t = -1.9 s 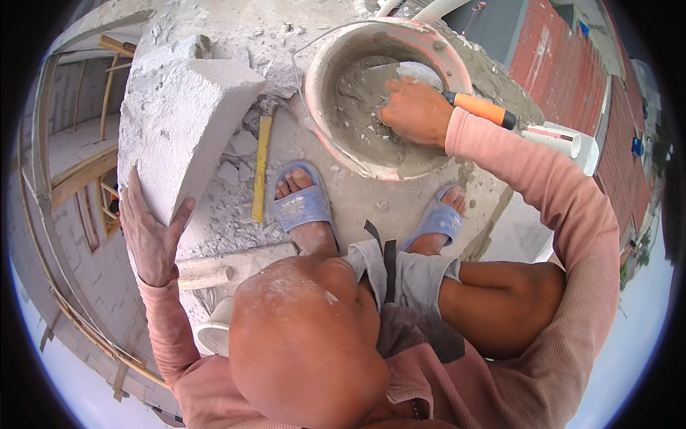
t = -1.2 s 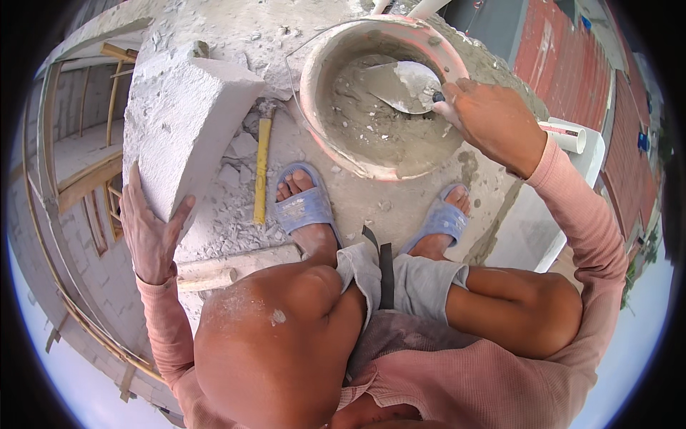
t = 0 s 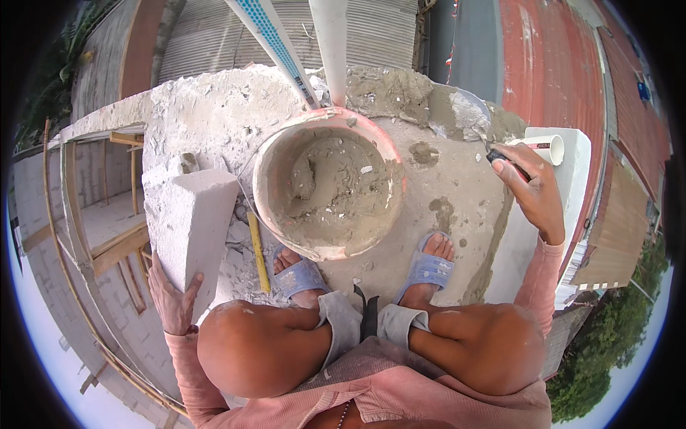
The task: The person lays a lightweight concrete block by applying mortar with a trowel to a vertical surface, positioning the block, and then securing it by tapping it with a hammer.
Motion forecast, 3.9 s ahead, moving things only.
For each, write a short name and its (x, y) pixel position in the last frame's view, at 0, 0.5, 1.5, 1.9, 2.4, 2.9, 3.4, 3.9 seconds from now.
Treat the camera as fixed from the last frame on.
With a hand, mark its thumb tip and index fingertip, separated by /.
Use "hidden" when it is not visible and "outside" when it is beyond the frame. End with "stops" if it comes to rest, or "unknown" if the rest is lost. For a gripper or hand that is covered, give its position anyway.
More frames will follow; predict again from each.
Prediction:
orange-handled trowel: (485, 140) (463, 117) (362, 31) (390, 29) (436, 138) (483, 202) (365, 159) (375, 200)
left hand: (197, 276)/(154, 250) (203, 277)/(155, 252) (195, 269)/(151, 248) (195, 270)/(151, 246) (192, 268)/(150, 240) (196, 269)/(154, 239) (197, 265)/(154, 239) (192, 260)/(151, 232)
right hand: (499, 164)/(495, 149) (472, 139)/(474, 121) (397, 14)/(381, 5) (378, 49)/(371, 23) (438, 158)/(446, 146) (487, 220)/(490, 205) (400, 187)/(400, 171) (400, 213)/(398, 194)

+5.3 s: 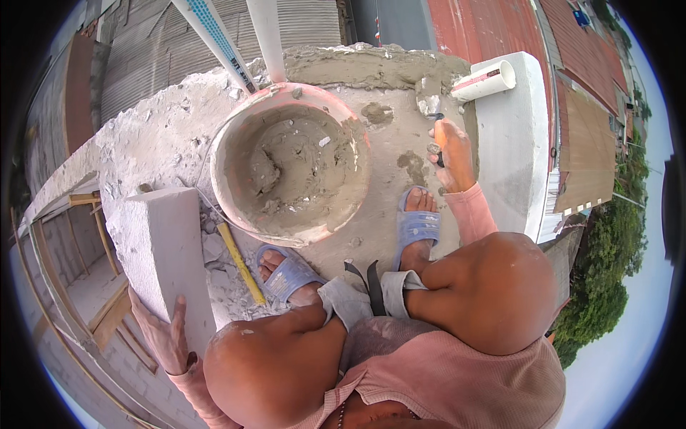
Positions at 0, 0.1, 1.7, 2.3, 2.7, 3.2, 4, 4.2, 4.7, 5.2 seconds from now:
orange-handled trowel: (433, 110) (402, 109) (329, 169) stops
white lightweight concrete block: (166, 261) (163, 262) hidden (415, 19) (418, 45) (441, 46) (372, 49) (377, 48) (388, 49) (402, 64)
right hand: (442, 122)/(431, 122) (418, 114)/(406, 117) (441, 171)/(424, 142) (460, 166)/(442, 154) (456, 168)/(443, 152) (526, 80)/(519, 64) (416, 71)/(414, 15) (417, 74)/(420, 17) (426, 65)/(430, 15) (443, 11)/(440, 4)

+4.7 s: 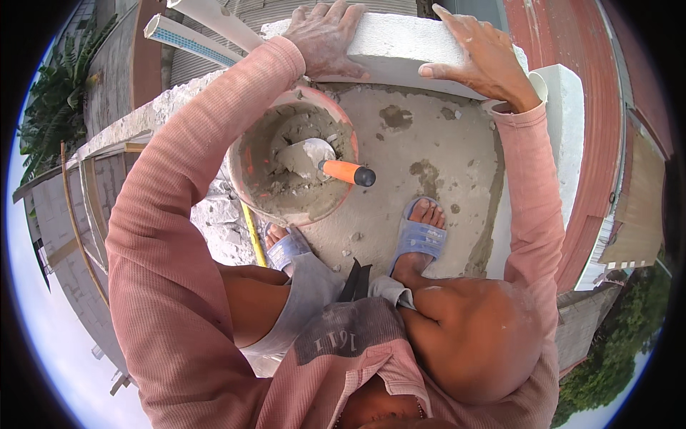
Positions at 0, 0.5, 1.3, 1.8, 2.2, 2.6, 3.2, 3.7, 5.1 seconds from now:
white lightweight concrete block: (397, 51) (405, 68) (410, 59) (404, 58) (409, 56) (404, 57) (399, 56) (406, 56) (390, 60)
yellow-handled claw hammer: (253, 233) (253, 233) (268, 260) (256, 250) (546, 168) (588, 113) (559, 105) (550, 114) (564, 114)
left hand: (358, 68)/(360, 5) (377, 70)/(374, 7) (372, 69)/(379, 4) (367, 64)/(383, 0) (364, 60)/(386, 4) (352, 63)/(376, 5) (346, 61)/(370, 6) (350, 60)/(369, 0) (364, 29)/(387, 19)
right hand: (430, 69)/(440, 13) (424, 5)/outside (254, 234)/(246, 216) (291, 265)/(275, 247) (527, 220)/(547, 177) (573, 128)/(577, 117) (553, 121)/(566, 103) (551, 127)/(563, 110) (557, 128)/(557, 121)

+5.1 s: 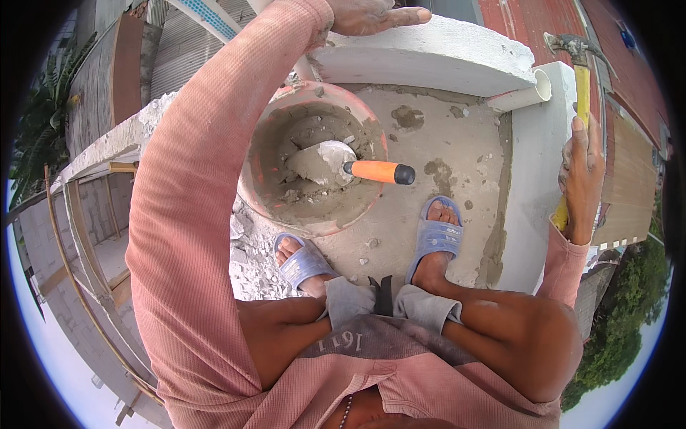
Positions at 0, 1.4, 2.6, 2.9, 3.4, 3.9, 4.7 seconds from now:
white lightweight concrete block: (418, 56) (428, 54) (418, 66) (425, 65) (418, 66) (417, 68) (390, 68)
yellow-handled claw hammer: (582, 107) hidden (595, 102) (514, 62) (496, 70) (485, 49) (369, 41)
left hand: (395, 24)/(413, 16) (452, 66)/(417, 21) (414, 79)/(417, 59) (418, 74)/(422, 54) (422, 78)/(426, 56) (417, 77)/(424, 59) (441, 76)/(436, 62)

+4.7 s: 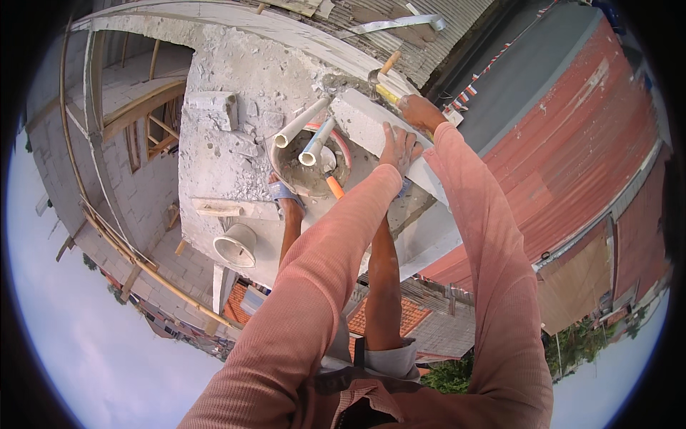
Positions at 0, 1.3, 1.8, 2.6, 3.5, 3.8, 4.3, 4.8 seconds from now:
white lightweight concrete block: (381, 131) (377, 131) (393, 144) (399, 145) (396, 140) stops
yellow-handled claw hammer: (389, 95) (398, 94) (453, 271) (403, 195) (409, 204) (397, 215) (417, 258) (462, 157)
left hand: (401, 157)/(410, 144) (407, 155)/(415, 141) (405, 174)/(430, 151) (386, 167)/(409, 137) (382, 169)/(404, 140) (382, 170)/(404, 142) (385, 171)/(409, 146) (390, 174)/(412, 147)
right hand: (395, 102)/(400, 106) (404, 108)/(410, 111) (438, 284)/(426, 289) (406, 191)/(405, 193) (411, 201)/(411, 199) (398, 215)/(398, 215) (411, 270)/(399, 273) (462, 171)/(461, 177)

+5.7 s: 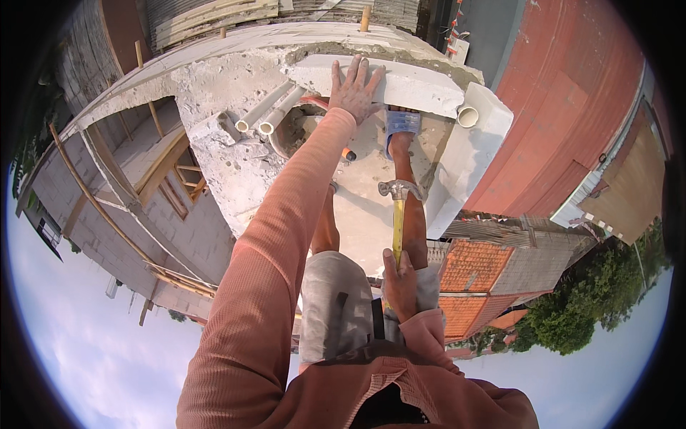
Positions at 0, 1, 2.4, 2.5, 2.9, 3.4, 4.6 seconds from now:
yellow-handled claw hammer: (398, 227) (380, 222) (390, 212) (392, 212) (390, 211) (387, 212) (385, 208)
left hand: (384, 104)/(383, 67) (372, 101)/(369, 60) (402, 110)/(404, 75) stops
right hand: (387, 252)/(390, 261) (366, 254)/(371, 245) (384, 241)/(392, 248) (386, 241)/(393, 248) (382, 251)/(385, 242) (378, 252)/(381, 243) (374, 239)/(377, 244)

